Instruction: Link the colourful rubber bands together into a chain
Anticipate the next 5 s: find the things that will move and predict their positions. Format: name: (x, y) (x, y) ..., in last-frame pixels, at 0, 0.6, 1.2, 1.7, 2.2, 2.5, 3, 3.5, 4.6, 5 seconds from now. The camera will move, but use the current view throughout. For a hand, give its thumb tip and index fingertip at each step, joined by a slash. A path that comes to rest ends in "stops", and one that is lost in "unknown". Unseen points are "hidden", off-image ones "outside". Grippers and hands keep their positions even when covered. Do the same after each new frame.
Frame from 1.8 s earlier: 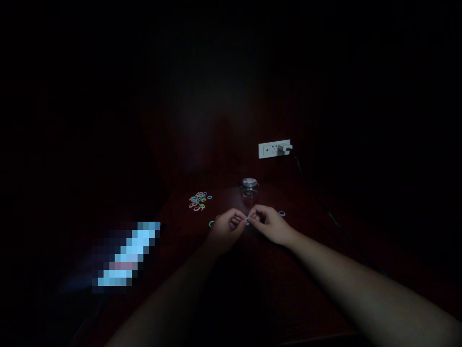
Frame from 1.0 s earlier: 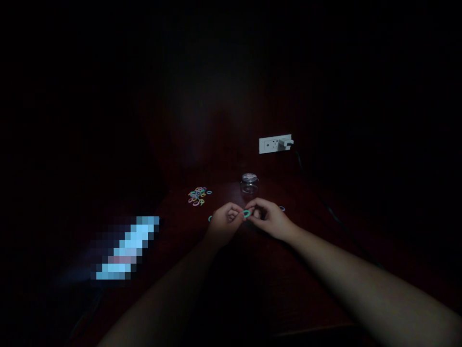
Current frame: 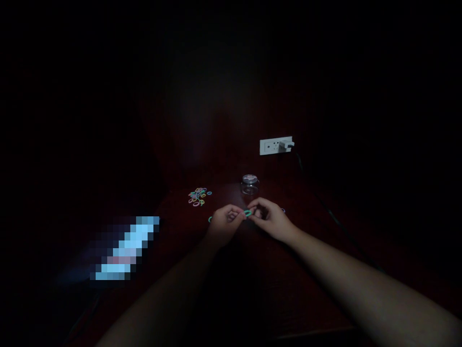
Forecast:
right hand: (249, 218)/(248, 210) (248, 221)/(246, 217) (250, 217)/(248, 217) (250, 217)/(248, 217) (248, 219)/(248, 217) (248, 219)/(247, 218) (249, 217)/(247, 218) (250, 217)/(249, 217) (249, 216)/(248, 218) (248, 217)/(253, 222)

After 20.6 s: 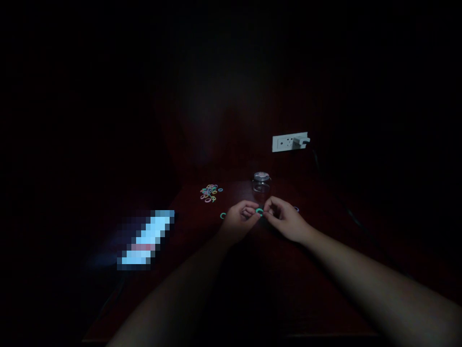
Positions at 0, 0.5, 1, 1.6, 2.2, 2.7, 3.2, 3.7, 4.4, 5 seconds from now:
green rubber band: (259, 211) (260, 213) (259, 214) (251, 211) (219, 214) (223, 213) (225, 217) stops
left hand: (261, 216)/(259, 209) (260, 215)/(257, 215) (259, 216)/(257, 217) (248, 212)/(248, 214) (217, 213)/(216, 214) (221, 212)/(221, 212) (224, 219)/(224, 217) (228, 219)/(227, 214) (221, 203)/(216, 198) (218, 199)/(219, 194)
right hand: (264, 215)/(265, 214) (263, 214)/(264, 216) (262, 215)/(263, 218) (264, 212)/(267, 217) (264, 213)/(266, 216) (264, 214)/(265, 216) (264, 214)/(265, 217) (263, 214)/(264, 218) (266, 208)/(267, 211) (277, 196)/(278, 199)

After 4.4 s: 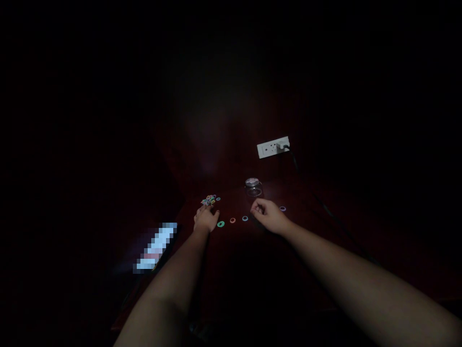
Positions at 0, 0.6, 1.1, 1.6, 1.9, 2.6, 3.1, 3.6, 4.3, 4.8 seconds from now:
yellow rubber band: hidden hidden (210, 198) (251, 210) (252, 209) (253, 215) stops
left hand: (219, 211)/(215, 207) (217, 207)/(217, 203) (211, 201)/(212, 198) (250, 210)/(248, 210) (250, 211)/(249, 211) (252, 214)/(254, 212) (254, 218)/(256, 218) stops
right hand: (252, 212)/(254, 214) (260, 200)/(262, 202) (264, 197)/(265, 200) (269, 197)/(265, 197) (260, 210)/(258, 207) (253, 217)/(256, 217) (253, 218)/(259, 217) (253, 219)/(258, 216) stops

